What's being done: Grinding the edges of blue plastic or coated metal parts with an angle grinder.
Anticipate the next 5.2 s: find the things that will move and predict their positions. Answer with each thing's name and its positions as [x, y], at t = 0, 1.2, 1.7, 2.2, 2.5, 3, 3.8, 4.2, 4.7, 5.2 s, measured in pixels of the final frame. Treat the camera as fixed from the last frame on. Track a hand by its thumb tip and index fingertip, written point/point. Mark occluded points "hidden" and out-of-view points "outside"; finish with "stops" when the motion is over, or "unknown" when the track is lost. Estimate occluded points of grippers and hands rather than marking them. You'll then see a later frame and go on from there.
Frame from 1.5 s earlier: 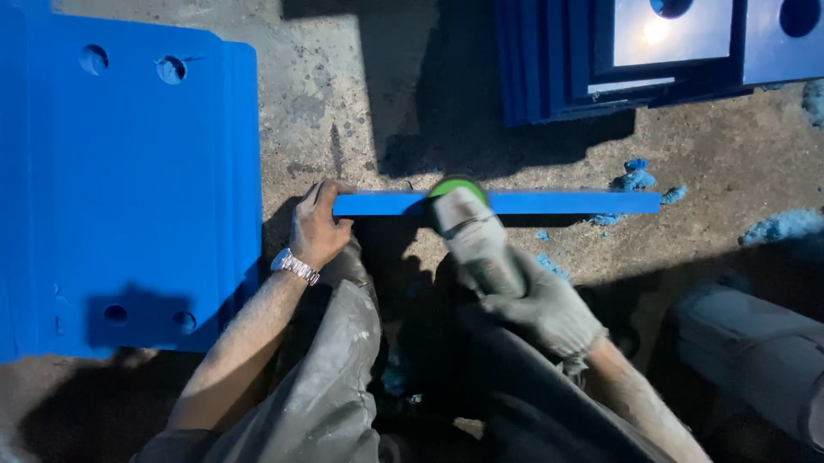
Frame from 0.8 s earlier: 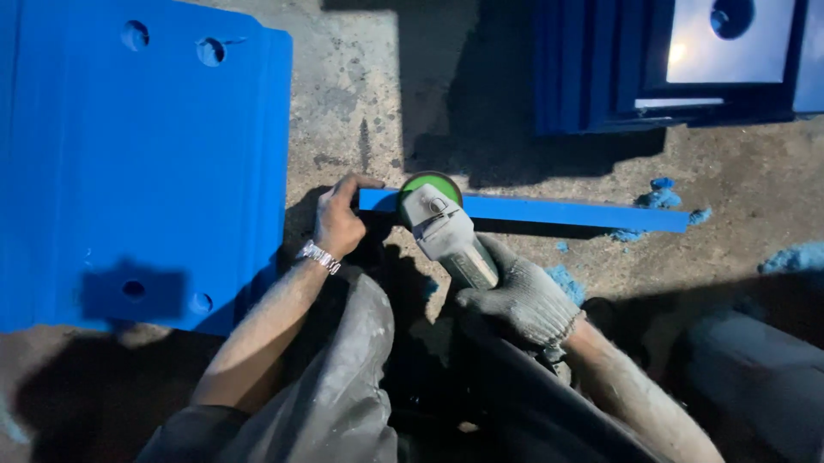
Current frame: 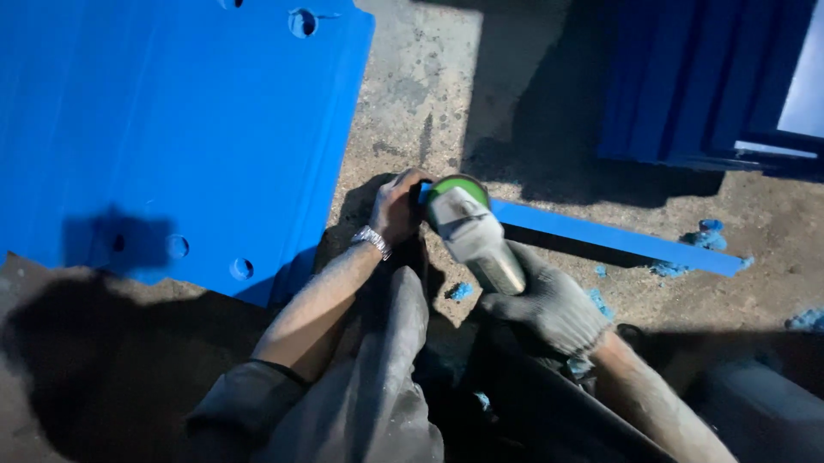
angle grinder with green disc: [474, 234] [719, 313] [735, 328] [723, 311] [725, 320] [732, 301] [679, 293] [698, 297] [693, 293] [791, 322]
blue plate with two holes: [577, 231] [565, 228] [574, 192] [674, 117] [695, 118] [701, 123] [688, 98] [687, 98] [698, 97] [677, 153]
left hand: [422, 197]/[431, 178] [413, 207]/[430, 183] [476, 193]/[493, 124] [576, 157]/[673, 115] [632, 190]/[704, 140] [618, 207]/[719, 154] [686, 227]/[755, 190] [694, 234]/[759, 193] [699, 235]/[764, 192] [645, 243]/[707, 212]
right hand: [493, 310]/[502, 247] [693, 365]/[697, 350] [689, 387]/[704, 367] [666, 400]/[696, 348] [674, 431]/[717, 361] [677, 422]/[735, 343] [652, 442]/[716, 339] [663, 435]/[718, 350] [656, 436]/[705, 348] [713, 419]/[740, 380]

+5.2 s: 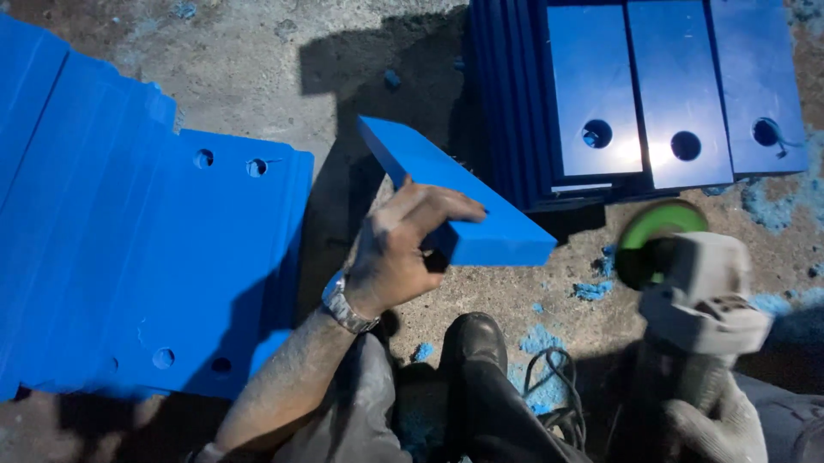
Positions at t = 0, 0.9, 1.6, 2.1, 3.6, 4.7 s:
angle grinder with green disc: [698, 302] [634, 335] [591, 321] [529, 308] [541, 298] hidden
blue plate with two holes: [457, 190] [457, 233] [454, 270] [453, 274] [469, 272] [390, 291]
left hand: [473, 251]/[478, 219] [455, 232]/[455, 230] [389, 281]/[391, 253] [355, 288]/[365, 261] [367, 291]/[340, 278] [396, 304]/[378, 278]
right hand: [674, 411]/[686, 368] [624, 416]/[627, 381] [580, 382]/[601, 355] [518, 366]/[545, 329] [548, 360]/[562, 323] unknown

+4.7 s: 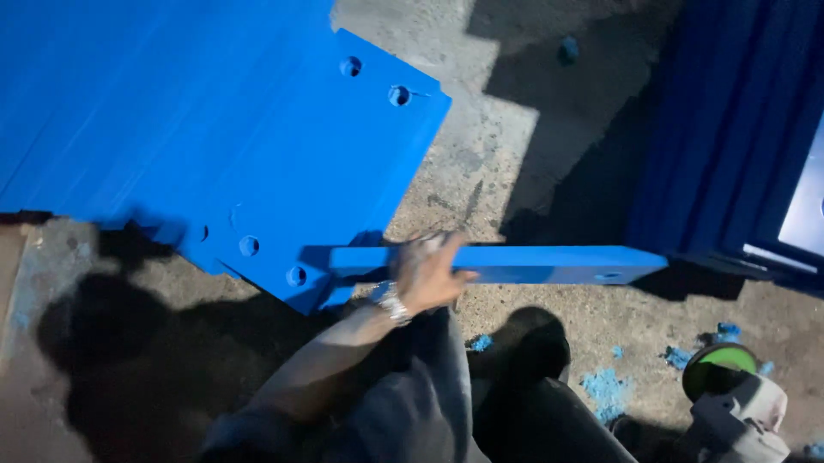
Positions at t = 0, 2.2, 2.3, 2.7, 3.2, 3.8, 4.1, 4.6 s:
angle grinder with green disc: hidden hidden [644, 339] [648, 347] [640, 362] [649, 382] [651, 384] [675, 411]
blue plate with two holes: [489, 264] [290, 142] [286, 136] stops
blue plate with two holes: hidden hidden hidden outside outside outside [702, 208] [554, 230]
left hand: [475, 275]/[465, 241] [346, 164]/[320, 133] [380, 168]/[365, 144] [613, 168]/[622, 138] outside [678, 133]/[736, 85] [466, 188]/[495, 152] [424, 253]/[411, 227]

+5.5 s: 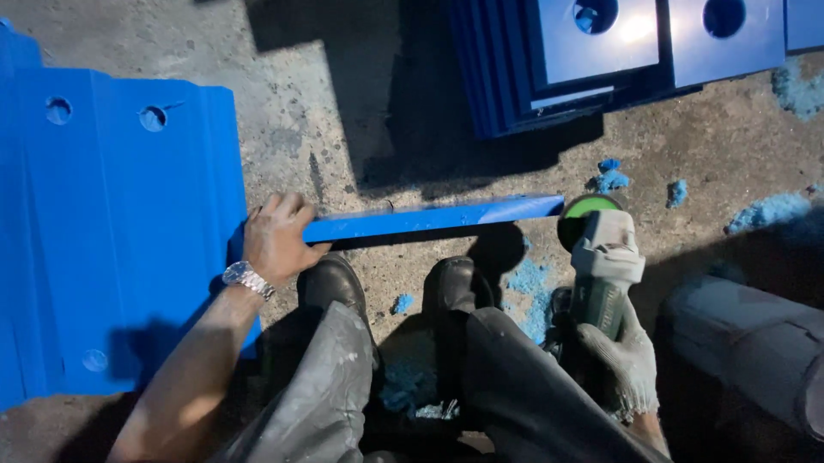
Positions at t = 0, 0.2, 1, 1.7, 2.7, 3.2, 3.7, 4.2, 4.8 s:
angle grinder with green disc: [603, 260] [586, 250] [539, 245] [572, 250] [622, 247] [603, 241] [560, 235] [536, 245] [578, 249]
blue plate with two holes: [412, 221] [410, 220] [409, 221] [407, 218] [419, 221] [416, 219] [480, 209] [490, 214] [493, 213]
left hand: [324, 239]/[311, 213] [333, 234]/[319, 210] [338, 241]/[326, 217] [340, 234]/[325, 213] [341, 232]/[324, 216] [338, 239]/[323, 217] [401, 226]/[397, 198] [360, 232]/[365, 208] [359, 234]/[360, 207]
right hand: [584, 334]/[597, 293] [568, 329]/[595, 281] [517, 315]/[555, 265] [558, 326]/[590, 276] [607, 323]/[634, 281] [577, 307]/[614, 268] [554, 310]/[577, 259] [532, 323]/[563, 265] [570, 327]/[593, 276]

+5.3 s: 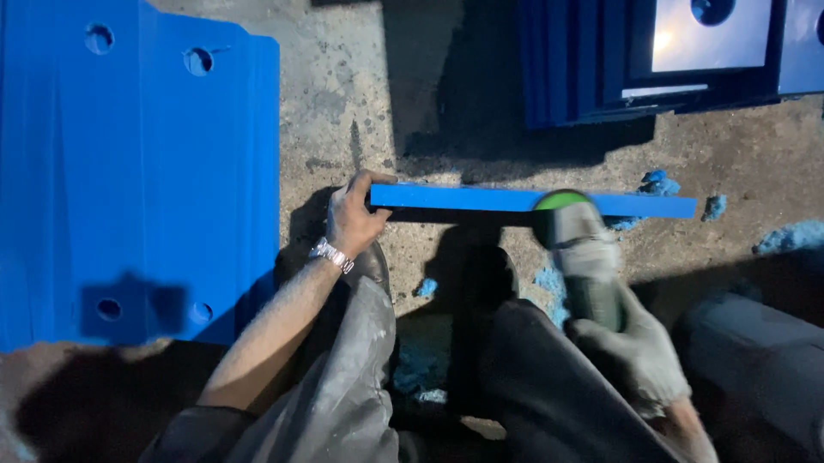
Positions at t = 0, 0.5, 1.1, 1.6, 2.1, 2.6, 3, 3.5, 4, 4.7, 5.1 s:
angle grinder with green disc: [582, 252] [468, 228] [471, 221] [483, 214] [524, 229] [733, 270] [692, 262] [676, 249] [669, 231] [663, 224] [603, 225]
blue plate with two holes: [528, 201] [540, 204] [542, 199] [546, 200] [537, 199] [514, 200] [472, 158] [438, 86] [501, 71] [497, 66] [489, 36]
left hand: [378, 211]/[386, 182] [388, 201]/[389, 181] [380, 184]/[387, 171] [382, 205]/[392, 170] [381, 205]/[388, 180] [372, 202]/[381, 182] [348, 223]/[337, 119] [410, 127]/[408, 93] [503, 172]/[533, 96] [511, 171]/[546, 98] [540, 163]/[571, 111]
right hand: [580, 330]/[605, 282] [476, 302]/[491, 232] [472, 295]/[488, 228] [496, 290]/[509, 227] [523, 306]/[547, 248] [702, 330]/[709, 309] [660, 341]/[669, 311] [641, 348]/[669, 289] [636, 370]/[686, 281] [635, 362]/[688, 272] [602, 381]/[645, 270]

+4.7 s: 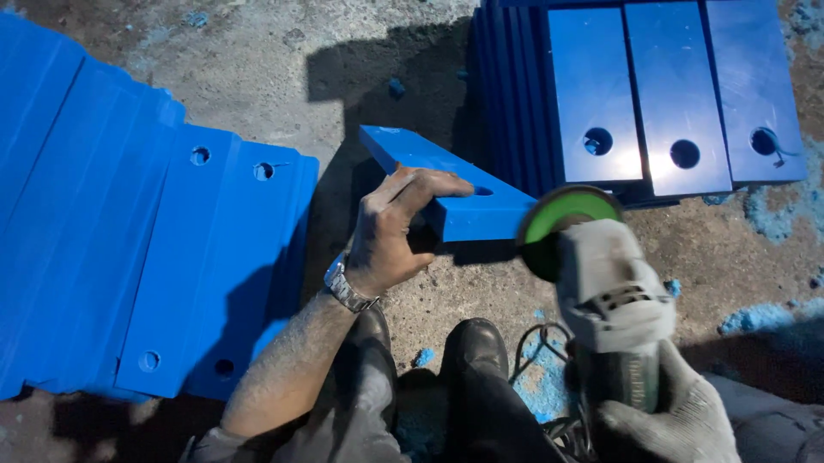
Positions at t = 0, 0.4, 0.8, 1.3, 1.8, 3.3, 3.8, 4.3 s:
angle grinder with green disc: [608, 293] [556, 293] [572, 297] [728, 333] [658, 351] [611, 345] [616, 341] [650, 341]
blue plate with two holes: [444, 177] [438, 163] [443, 165] [446, 215] [461, 236] [465, 286] [465, 286] [386, 237]
left hand: [463, 239]/[469, 192] [481, 234]/[486, 199] [486, 241]/[490, 200] [471, 286]/[483, 276] [508, 323]/[501, 327] [384, 254]/[364, 237] [389, 262]/[378, 215] [363, 225]/[341, 197]
right hand: [607, 419]/[639, 335] [573, 431]/[598, 330] [580, 431]/[597, 339] [694, 453]/[706, 404] [648, 443]/[651, 402] [611, 424]/[618, 384] [614, 421]/[621, 382] [622, 420]/[632, 377]

